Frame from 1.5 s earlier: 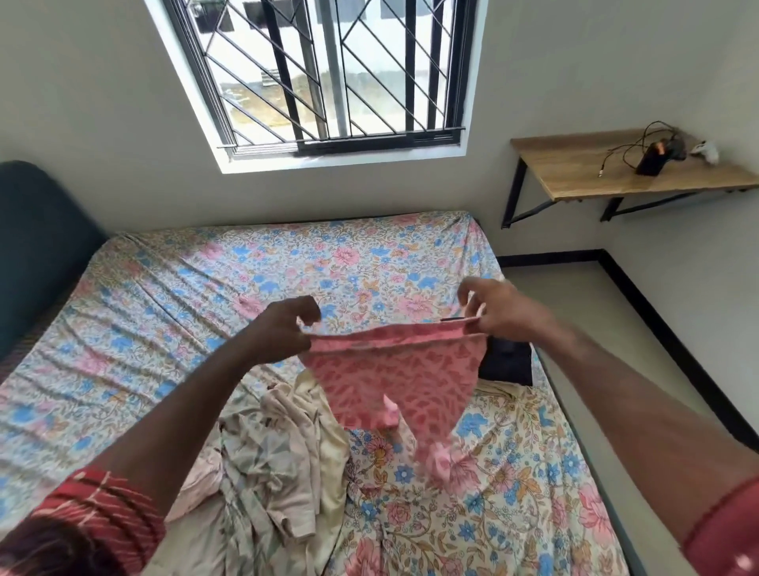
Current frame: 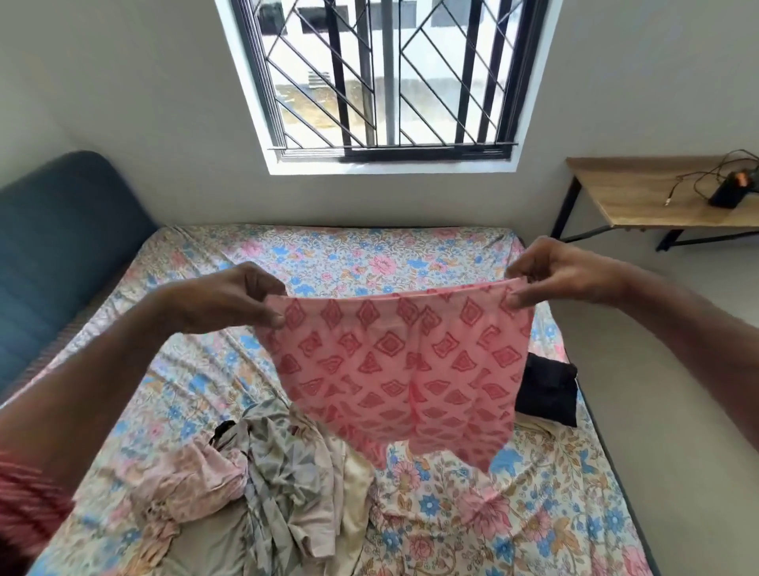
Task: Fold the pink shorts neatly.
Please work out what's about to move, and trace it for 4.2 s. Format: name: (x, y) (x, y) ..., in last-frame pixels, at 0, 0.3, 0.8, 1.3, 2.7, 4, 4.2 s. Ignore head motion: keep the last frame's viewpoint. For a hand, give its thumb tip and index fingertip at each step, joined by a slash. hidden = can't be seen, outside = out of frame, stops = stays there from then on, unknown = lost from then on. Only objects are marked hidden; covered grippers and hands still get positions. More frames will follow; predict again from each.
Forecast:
pink diamond-patterned shorts: (401, 366) (375, 346) (352, 203) (383, 360) (432, 499) (398, 450) (412, 450)
left hand: (287, 324)/(274, 328) (285, 257)/(283, 259) (252, 197)/(268, 193) (303, 439)/(313, 430) outside (347, 390)/(339, 381) (374, 399)/(371, 392)
right hand: (500, 307)/(519, 311) (459, 260)/(436, 241) (453, 197)/(424, 168) (477, 419)/(445, 391) outside (387, 375)/(392, 371) (439, 372)/(449, 365)

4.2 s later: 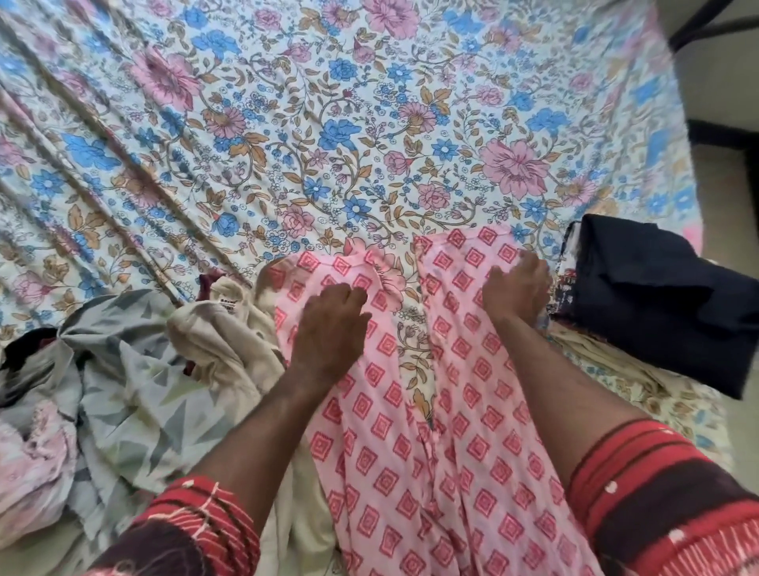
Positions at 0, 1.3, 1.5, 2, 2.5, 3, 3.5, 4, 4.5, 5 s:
pink diamond-patterned shorts: (433, 416) (385, 433) (373, 440) (383, 463) (386, 476) (392, 499) (392, 493) (395, 509) (388, 483) (396, 495)
left hand: (366, 315)/(360, 299) (292, 293)/(296, 299) (277, 289)/(282, 294) (327, 379)/(307, 363) (346, 487)/(325, 488) outside outside outside outside outside
right hand: (496, 268)/(518, 255) (334, 403)/(336, 368) (360, 463)/(359, 439) (347, 532)/(346, 482) outside outside outside outside outside outside

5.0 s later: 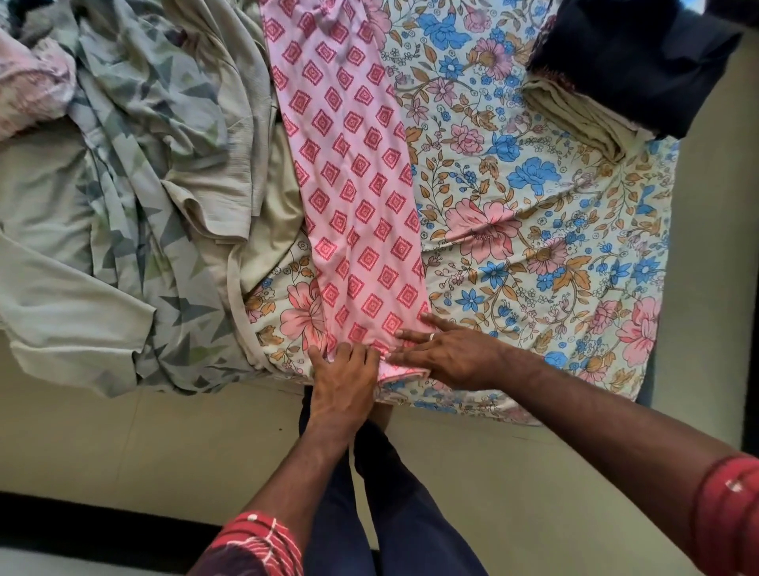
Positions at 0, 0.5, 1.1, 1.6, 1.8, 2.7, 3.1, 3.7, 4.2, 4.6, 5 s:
pink diamond-patterned shorts: (356, 190) (359, 212) (354, 182) (353, 179) (352, 175) (357, 189) (356, 179) (359, 177) (347, 137) (354, 194) (356, 203)
left hand: (363, 397)/(363, 362) (343, 368)/(352, 363) (338, 246)/(322, 230) (353, 343)/(348, 270) (350, 319)/(351, 267) (325, 209)/(313, 206) (317, 192)/(288, 178) (325, 116)/(289, 100) (310, 120)/(312, 107) (304, 235)/(294, 229) (335, 216)/(324, 218)
right hand: (420, 366)/(384, 347) (410, 366)/(401, 366) (410, 245)/(419, 222) (401, 326)/(398, 260) (406, 301)/(395, 260) (404, 215)/(401, 216) (409, 193)/(421, 177) (365, 114)/(382, 109) (377, 118)/(387, 110) (400, 210)/(406, 211) (383, 214)/(387, 216)

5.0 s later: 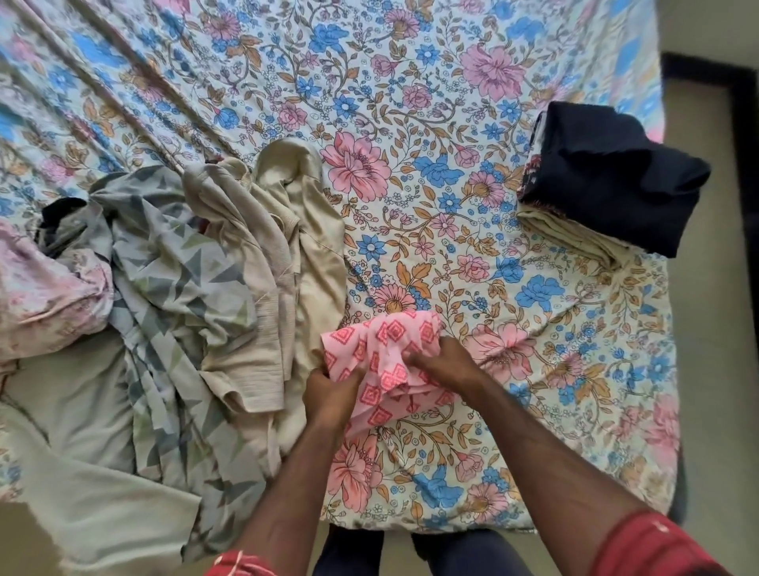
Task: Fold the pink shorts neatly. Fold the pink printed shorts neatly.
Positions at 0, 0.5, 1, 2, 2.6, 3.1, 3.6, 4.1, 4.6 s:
pink diamond-patterned shorts: (387, 366) (477, 300) (680, 148) (633, 163) hidden hidden hidden hidden hidden
pale pink floral shorts: (50, 295) (50, 295) (50, 295) (50, 295) (50, 295) (50, 295) outside outside (207, 349)
pile of grey and beige clothes: (190, 344) (190, 344) (190, 344) (190, 344) (152, 319) (29, 314) (12, 341) (88, 320) (195, 444)
left hand: (363, 368)/(351, 365) (444, 284)/(433, 271) (612, 156)/(601, 130) (358, 384)/(321, 352) (146, 402)/(131, 350) (87, 383)/(28, 321) outside outside (271, 396)/(259, 371)
right hand: (408, 359)/(411, 356) (498, 282)/(509, 266) (667, 161)/(715, 135) (378, 339)/(368, 282) (149, 361)/(165, 288) (88, 362)/(100, 283) (112, 364)/(105, 298) (121, 355)/(95, 303) (250, 322)/(246, 354)

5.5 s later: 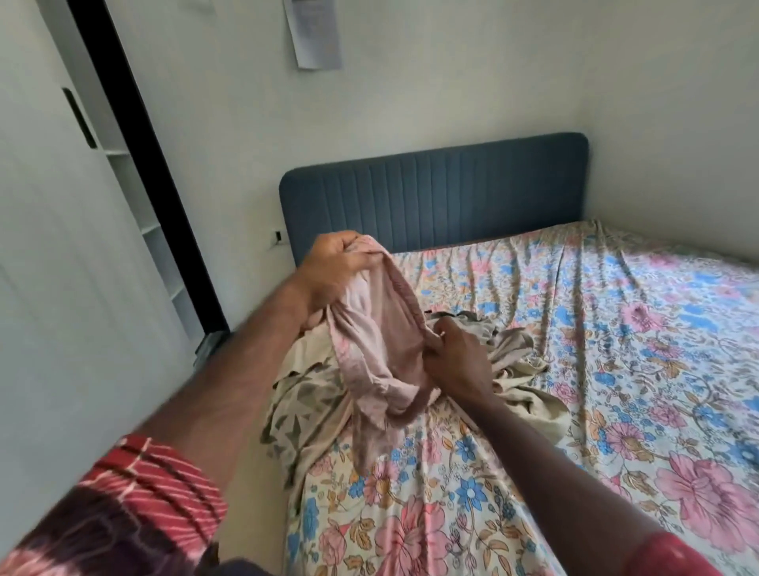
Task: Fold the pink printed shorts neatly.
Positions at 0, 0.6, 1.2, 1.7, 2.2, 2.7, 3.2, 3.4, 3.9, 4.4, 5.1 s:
pale pink floral shorts: (377, 344) (366, 366) (394, 348) (441, 326) (478, 479) (476, 477) (438, 467) (429, 462) (428, 477) (423, 483) (410, 480)
left hand: (374, 260)/(374, 257) (261, 297)/(262, 301) (281, 236)/(289, 233) (328, 305)/(343, 281) outside/(397, 567) outside/(503, 570) (379, 514)/(394, 540) (354, 516)/(367, 541) (382, 565)/(373, 560) (390, 547)/(375, 540) (368, 566)/(355, 551)
right hand: (427, 348)/(433, 336) (459, 230)/(466, 238) (484, 217)/(484, 212) (584, 297)/(574, 288) outside outside (408, 538)/(403, 497) outside/(352, 569) (487, 459)/(494, 465) (477, 380)/(481, 381) (386, 428)/(385, 431)

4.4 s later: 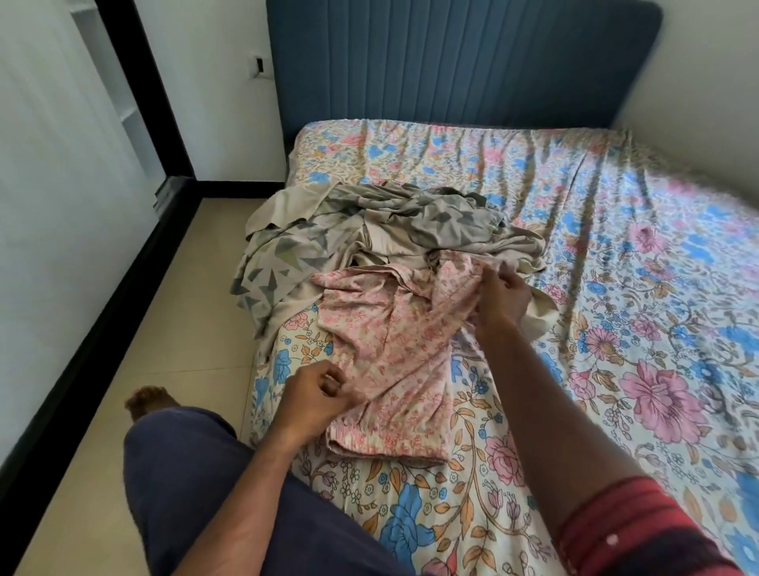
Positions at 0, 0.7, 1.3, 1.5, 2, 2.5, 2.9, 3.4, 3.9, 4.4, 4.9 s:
pale pink floral shorts: (397, 354) (380, 347) (382, 343) (384, 341) (389, 346) (388, 358) (384, 349) (385, 349) (394, 372) (389, 345) (397, 352)
left hand: (363, 402)/(348, 394) (338, 415)/(327, 400) (380, 471)/(367, 423) (382, 484)/(370, 407) (361, 439)/(364, 410) (339, 386)/(339, 368) (335, 370)/(323, 344) (348, 426)/(360, 372) (336, 341)/(351, 359) (352, 343)/(333, 322) (350, 331)/(331, 353)
right hand: (480, 264)/(483, 266) (374, 295)/(373, 298) (444, 441)/(406, 410) (435, 445)/(406, 415) (431, 451)/(408, 427) (437, 380)/(428, 383) (433, 372)/(428, 351) (435, 411)/(415, 373) (442, 391)/(432, 376) (437, 329)/(436, 325) (444, 343)/(470, 358)

